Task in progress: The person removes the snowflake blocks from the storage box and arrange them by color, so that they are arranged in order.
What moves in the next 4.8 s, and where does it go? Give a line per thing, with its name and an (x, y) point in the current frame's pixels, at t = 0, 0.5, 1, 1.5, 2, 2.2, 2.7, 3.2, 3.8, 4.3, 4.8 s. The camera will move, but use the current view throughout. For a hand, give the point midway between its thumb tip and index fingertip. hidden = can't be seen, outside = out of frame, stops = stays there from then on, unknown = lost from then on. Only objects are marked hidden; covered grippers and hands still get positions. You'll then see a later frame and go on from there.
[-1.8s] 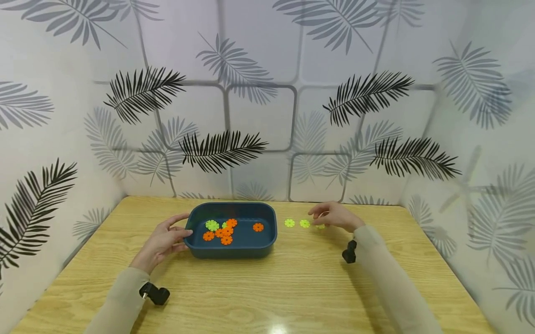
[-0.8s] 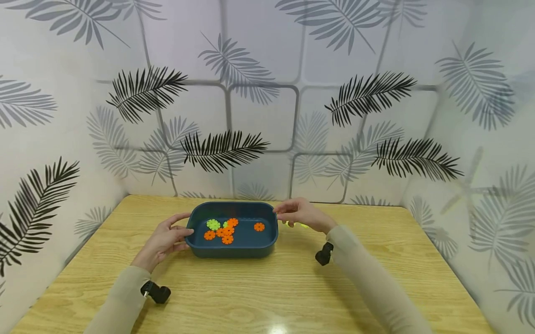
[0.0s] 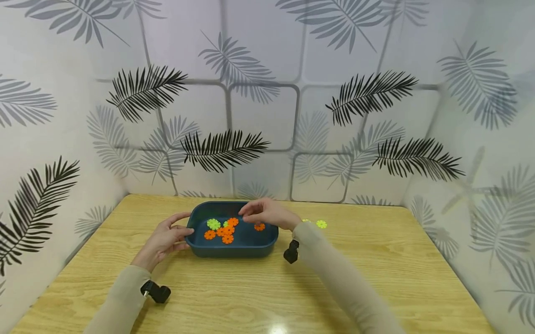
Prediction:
yellow-green snowflake block: (227, 225) (227, 225) (226, 226) (233, 228) (240, 231) (240, 231) (239, 230) (237, 227) (238, 223) (241, 223) (244, 224)
orange snowflake block: (233, 222) (233, 222) (237, 224) (241, 226) (244, 228) (245, 227) (247, 229) stops
right hand: (246, 213) (234, 218) (234, 219) (239, 221) (241, 225) (241, 227) (239, 228) (237, 220) (240, 219) (242, 219) (246, 221)

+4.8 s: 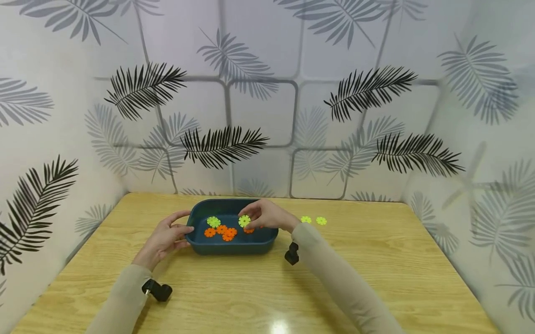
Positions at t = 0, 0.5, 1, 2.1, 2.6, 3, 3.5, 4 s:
yellow-green snowflake block: (244, 221) (249, 218) (255, 216) (274, 220) (284, 220) (290, 221) (299, 223) (309, 221)
right hand: (246, 218) (250, 216) (255, 214) (274, 217) (283, 216) (288, 217) (297, 219) (306, 216)

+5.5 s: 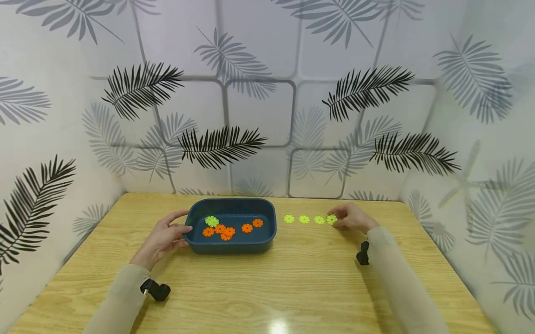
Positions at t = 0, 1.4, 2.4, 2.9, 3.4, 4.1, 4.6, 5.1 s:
right hand: (326, 215) (330, 215) (309, 207) (289, 206) (268, 207) (246, 201) (230, 199) (225, 210)

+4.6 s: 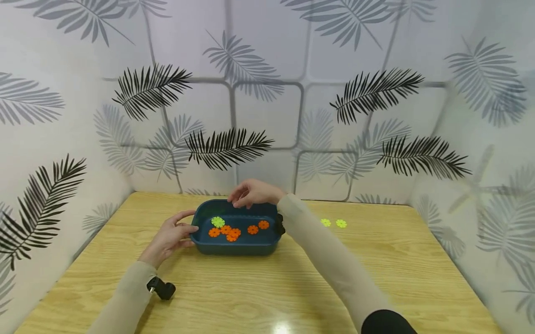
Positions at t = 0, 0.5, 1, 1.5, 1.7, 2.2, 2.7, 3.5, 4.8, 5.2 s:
yellow-green snowflake block: (219, 223) (219, 223) (220, 224) (224, 228) (225, 229) (227, 230) (228, 228) (225, 221) (253, 221) (260, 220)
right hand: (236, 201) (231, 211) (228, 218) (228, 223) (227, 226) (228, 227) (228, 226) (227, 216) (254, 218) (261, 217)

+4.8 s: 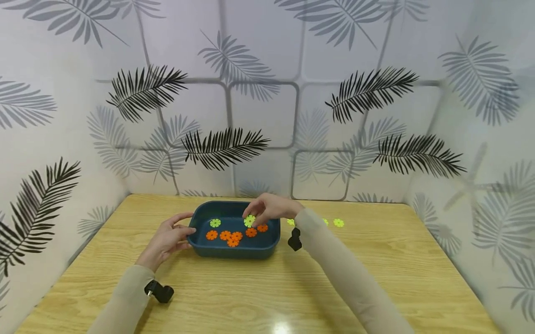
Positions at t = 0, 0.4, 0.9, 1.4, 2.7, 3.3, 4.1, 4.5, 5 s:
yellow-green snowflake block: (250, 221) (257, 220) (266, 218) (277, 219) (311, 222) (321, 221) (336, 216) (341, 216) (349, 216)
right hand: (251, 218) (257, 217) (266, 215) (277, 217) (309, 217) (318, 216) (331, 213) (337, 212) (343, 213)

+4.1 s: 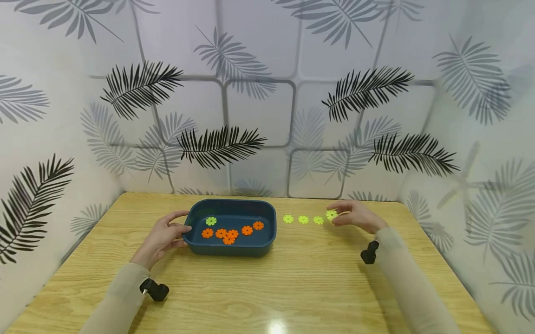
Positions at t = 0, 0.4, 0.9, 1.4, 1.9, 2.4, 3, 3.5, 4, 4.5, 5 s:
yellow-green snowflake block: (332, 214) (337, 215) (344, 215) (347, 219) stops
right hand: (327, 211) (332, 211) (338, 211) (341, 215) (341, 216) (341, 216) (342, 214) (338, 212) (318, 208) (292, 211) (269, 210)

